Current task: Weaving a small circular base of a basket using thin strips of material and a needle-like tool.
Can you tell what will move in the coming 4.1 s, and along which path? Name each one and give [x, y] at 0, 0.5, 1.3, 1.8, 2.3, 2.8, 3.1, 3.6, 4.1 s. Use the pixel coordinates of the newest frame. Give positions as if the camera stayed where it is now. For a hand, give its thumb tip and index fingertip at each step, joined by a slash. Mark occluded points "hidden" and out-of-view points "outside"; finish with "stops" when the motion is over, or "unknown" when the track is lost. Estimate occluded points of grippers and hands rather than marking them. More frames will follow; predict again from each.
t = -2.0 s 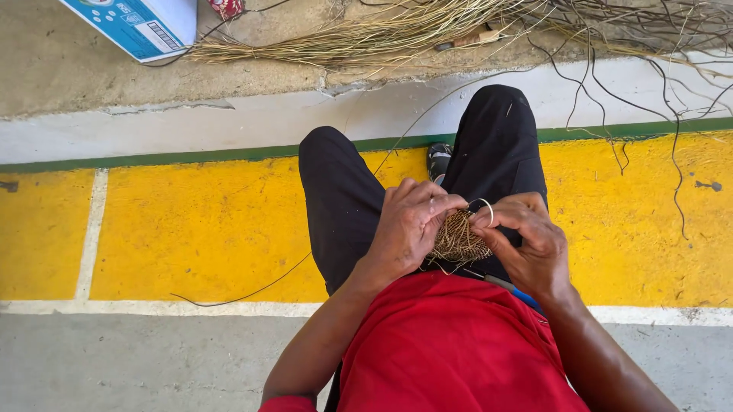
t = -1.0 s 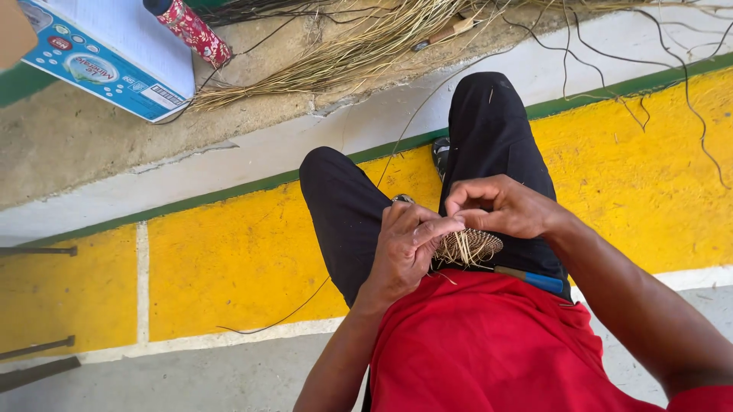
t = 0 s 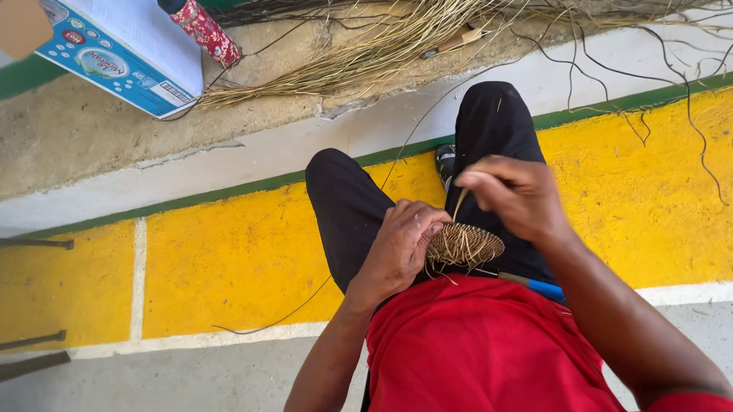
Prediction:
round woven basket base: [460, 244] [447, 246] [454, 250] [458, 252] [460, 246] [465, 249] [450, 244] [447, 244] [445, 249]
thin pale weaving strip: [460, 200] [473, 220] [465, 237] [447, 204] [441, 200] [468, 192] [477, 224] [472, 220] [465, 224]
left hand: [436, 226]/[447, 218] [431, 233]/[450, 216] [432, 243]/[454, 225] [436, 247]/[454, 234] [446, 230]/[445, 224] [451, 229]/[455, 221] [434, 229]/[455, 215] stops
right hand: [470, 183]/[475, 190] [470, 244]/[468, 234] [475, 225]/[467, 216] [478, 168]/[477, 167] [447, 209]/[449, 208] [471, 204]/[473, 220] [494, 257]/[488, 244] [465, 238]/[470, 229] [460, 233]/[460, 228]

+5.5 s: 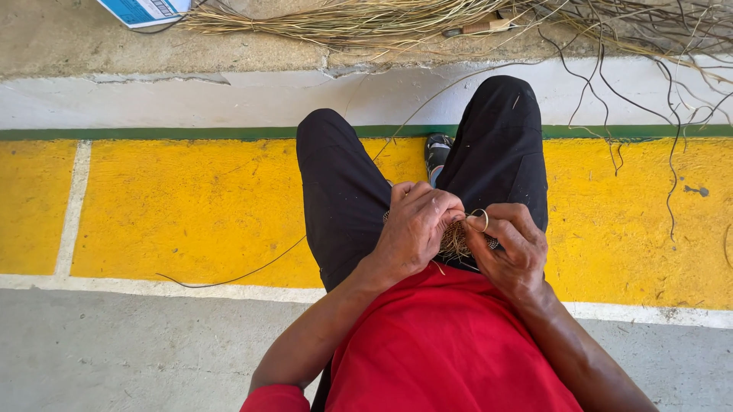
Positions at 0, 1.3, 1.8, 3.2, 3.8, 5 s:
round woven basket base: [454, 238] [460, 220] [453, 215] [453, 214] [452, 210] [444, 241]
thin pale weaving strip: [484, 214] [491, 201] [491, 197] [495, 198] [497, 194] [491, 245]
left hand: [454, 213]/[459, 212] [455, 218]/[447, 206] [453, 220]/[442, 209] [446, 225]/[435, 216] [443, 226]/[434, 215] [433, 242]/[428, 224]
right hand: [465, 222]/[474, 219] [472, 257]/[472, 229] [472, 255]/[465, 222] [466, 257]/[459, 220] [462, 256]/[456, 219] [463, 254]/[467, 231]

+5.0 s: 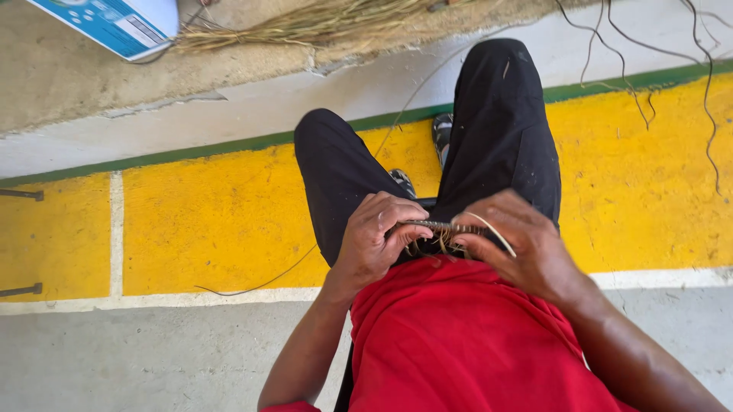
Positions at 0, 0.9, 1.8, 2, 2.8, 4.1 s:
round woven basket base: [441, 229] [418, 166] [386, 186] [381, 165] [393, 168] [405, 179]
wooden-handled knife: [444, 3] [444, 3] [444, 3] [421, 28] [399, 91] [415, 152]
thin pale weaving strip: [491, 229] [464, 174] [350, 181] [354, 179] [356, 165] [422, 233]
left hand: [430, 232]/[420, 214] [420, 203]/[389, 168] [368, 189]/[370, 178] [367, 182]/[365, 166] [396, 196]/[390, 170] [411, 215]/[408, 186]
right hand: [464, 240]/[466, 216] [435, 187]/[441, 170] [475, 40]/[466, 38] [477, 57]/[467, 44] [475, 157]/[468, 153] [438, 214]/[445, 171]

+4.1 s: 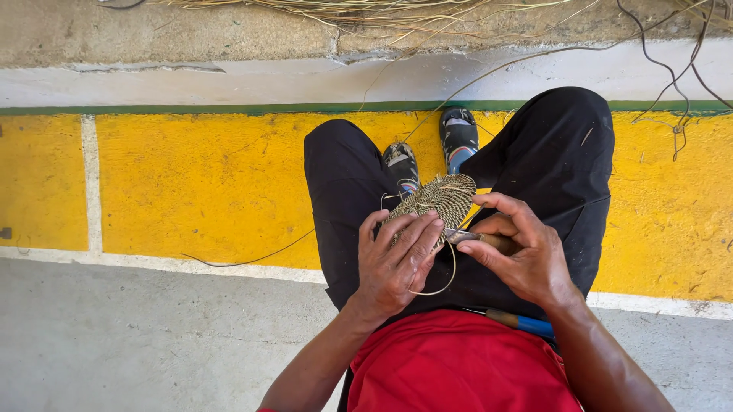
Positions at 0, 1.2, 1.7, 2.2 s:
round woven basket base: [435, 208] [447, 214] [451, 206] [452, 202]
wooden-handled knife: [481, 240] [513, 243] [500, 243] [508, 239]
thin pale weaving strip: [449, 279] [468, 281] [453, 270] [455, 270]
left hand: [436, 250]/[440, 221] [443, 250]/[455, 222] [452, 240]/[459, 215] [451, 241]/[458, 217]
right hand: [466, 248]/[482, 198] [493, 248]/[489, 206] [468, 247]/[489, 198] [474, 243]/[495, 201]

